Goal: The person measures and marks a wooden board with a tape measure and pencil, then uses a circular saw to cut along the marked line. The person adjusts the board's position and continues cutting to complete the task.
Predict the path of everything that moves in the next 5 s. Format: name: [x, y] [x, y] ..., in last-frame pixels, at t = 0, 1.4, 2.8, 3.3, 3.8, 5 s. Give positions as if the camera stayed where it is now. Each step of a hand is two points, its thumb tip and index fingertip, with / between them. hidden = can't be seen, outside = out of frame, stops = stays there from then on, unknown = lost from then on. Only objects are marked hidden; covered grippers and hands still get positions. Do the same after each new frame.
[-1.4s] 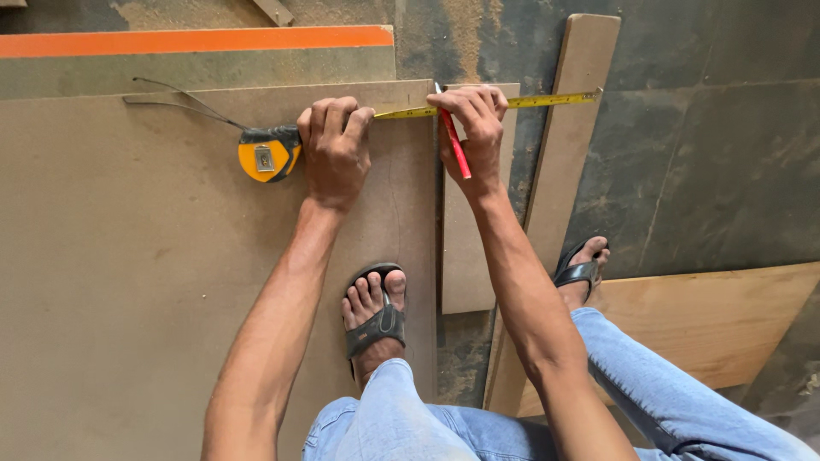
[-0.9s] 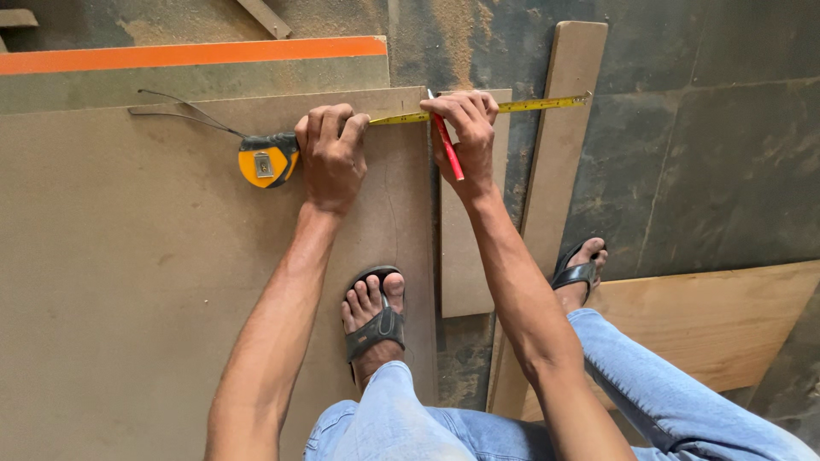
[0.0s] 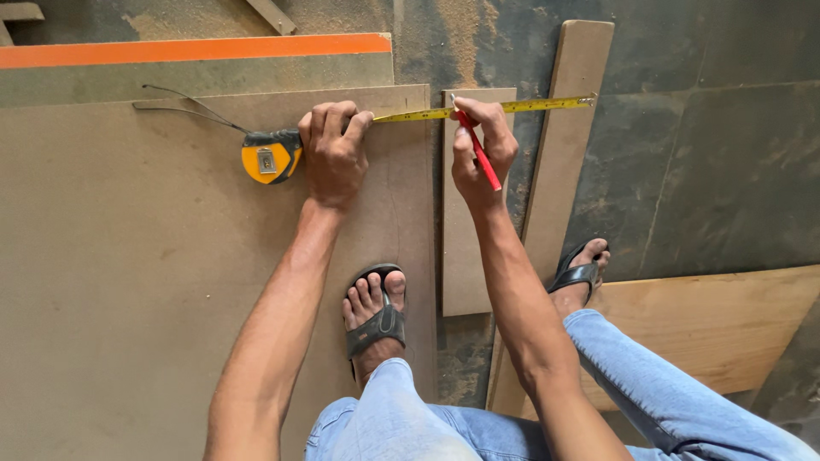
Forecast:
red pencil: [477, 146] [448, 137] stops
right hand: [462, 125]/[459, 106] [426, 128]/[418, 116] stops

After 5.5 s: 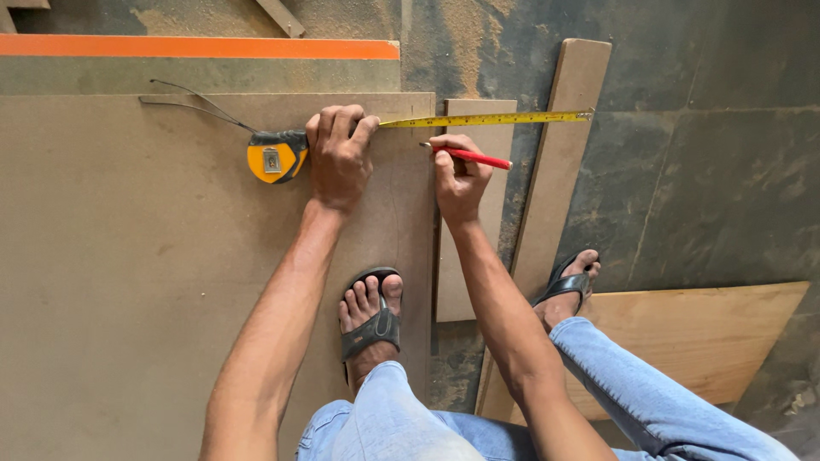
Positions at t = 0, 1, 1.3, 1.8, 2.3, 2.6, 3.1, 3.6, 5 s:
yellow and black tape measure: [275, 156] [85, 235] outside stops
red pencil: [468, 155] [259, 191] [149, 207] outside stops
long narrow MDF strip: [542, 234] [542, 234] [542, 234] [542, 234] [542, 234] [432, 372] [499, 373] [519, 284] [371, 333]
left hand: [365, 133]/[374, 122] [151, 214]/[72, 201] [70, 229]/outside [427, 278]/[445, 255] [396, 321]/[430, 319] [428, 351]/[448, 360] [530, 402]/[559, 397] [396, 390]/[409, 372] [287, 345]/[269, 323]
right hand: [441, 152]/[436, 143] [247, 232]/[252, 224] [157, 242]/[166, 229] [513, 272]/[516, 266] [502, 428]/[509, 421] [445, 452]/[457, 435] [471, 405]/[479, 404] [485, 358]/[490, 359] [393, 408]/[393, 408]

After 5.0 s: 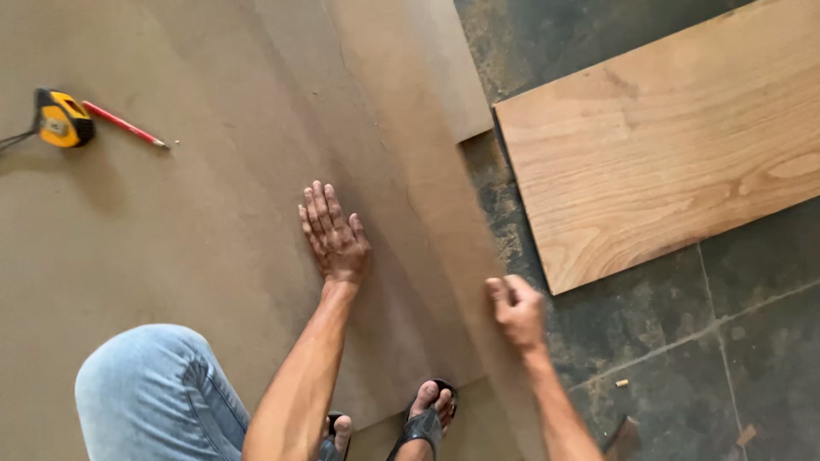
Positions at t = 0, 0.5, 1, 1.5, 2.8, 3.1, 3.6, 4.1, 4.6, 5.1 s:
long narrow MDF strip: [429, 186] [435, 18] [354, 63] [419, 166] [427, 242] [427, 246] [424, 246] [416, 240] [382, 170] [314, 33]
left hand: [353, 218]/[325, 187] [353, 194]/[333, 162] [347, 195]/[324, 163] [358, 203]/[342, 166] [335, 225]/[308, 191] [336, 227]/[311, 193] [335, 227]/[309, 193] [343, 222]/[313, 187] [366, 204]/[354, 165] [307, 76]/[277, 42]
right hand: [489, 278]/[497, 290] [537, 259]/[542, 267] [444, 243]/[452, 249] [516, 351]/[520, 350] [509, 365]/[513, 349] [505, 370]/[509, 353] [503, 370]/[506, 354] [493, 367]/[511, 356] [487, 370]/[506, 361] [373, 110]/[388, 80]

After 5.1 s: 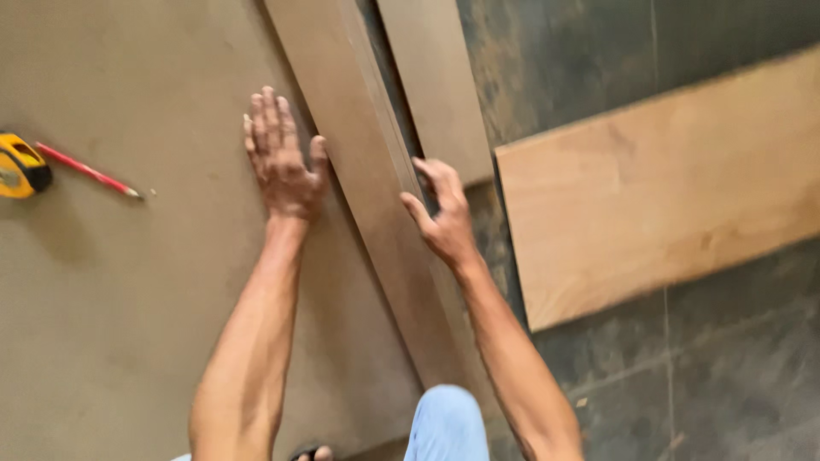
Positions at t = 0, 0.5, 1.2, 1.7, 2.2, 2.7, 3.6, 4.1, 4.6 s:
long narrow MDF strip: [359, 160] [364, 98] [352, 70] [352, 73] [351, 112] [363, 179] [376, 266] [381, 264] [383, 262]
left hand: [317, 147]/[277, 105] [358, 128]/[332, 92] [354, 127]/[333, 98] [354, 125]/[330, 94] [337, 123]/[330, 82] [420, 244]/[400, 209] [381, 238]/[363, 210] stops
right hand: [403, 199]/[418, 165] [378, 101]/[384, 52] [381, 92]/[385, 51] [377, 92]/[390, 37] [358, 91]/[397, 31] [505, 297]/[508, 287] [507, 388]/[513, 373] [513, 382]/[517, 368] [521, 377]/[524, 363]

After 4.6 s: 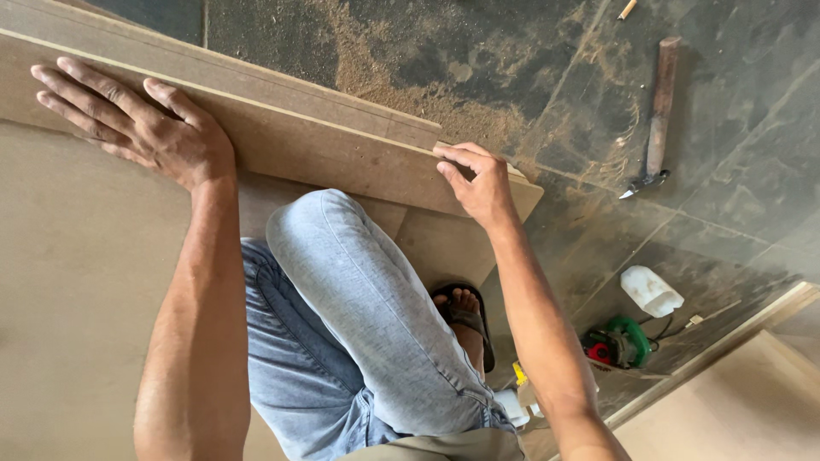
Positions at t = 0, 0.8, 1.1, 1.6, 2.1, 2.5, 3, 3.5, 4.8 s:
long narrow MDF strip: [192, 125] [169, 111] outside outside outside stops
left hand: [145, 94]/[74, 78] [140, 83]/[52, 62] [105, 27]/outside outside outside outside outside [74, 87]/outside outside
right hand: [440, 167]/[438, 149] [438, 168]/[444, 152] [424, 143]/[438, 99] outside outside outside outside [425, 81]/[418, 41] outside

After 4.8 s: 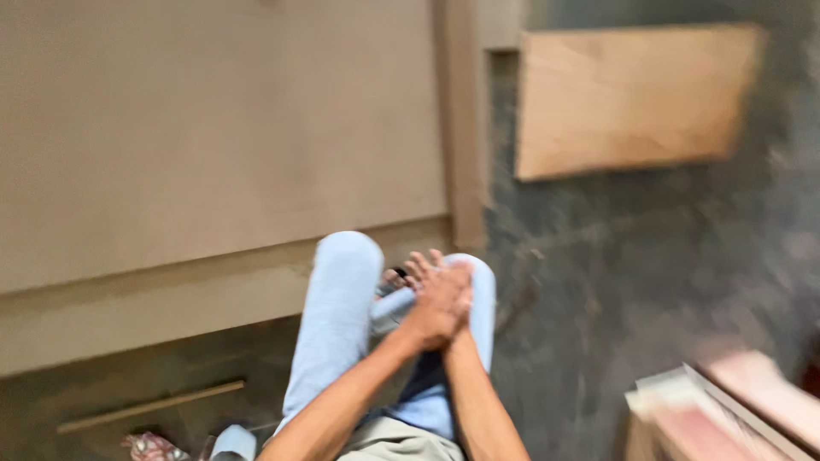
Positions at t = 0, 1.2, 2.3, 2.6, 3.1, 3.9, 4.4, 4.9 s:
left hand: [472, 305]/[475, 271] outside outside [50, 438]/[36, 427] [105, 340]/[61, 340] [72, 294]/[66, 291] unknown
right hand: [482, 273]/[446, 257] [273, 385]/[271, 367] outside/[24, 453] [22, 345]/[33, 302] [51, 298]/[56, 287] [311, 328]/[271, 284] [493, 342]/[460, 299] [438, 334]/[388, 307]

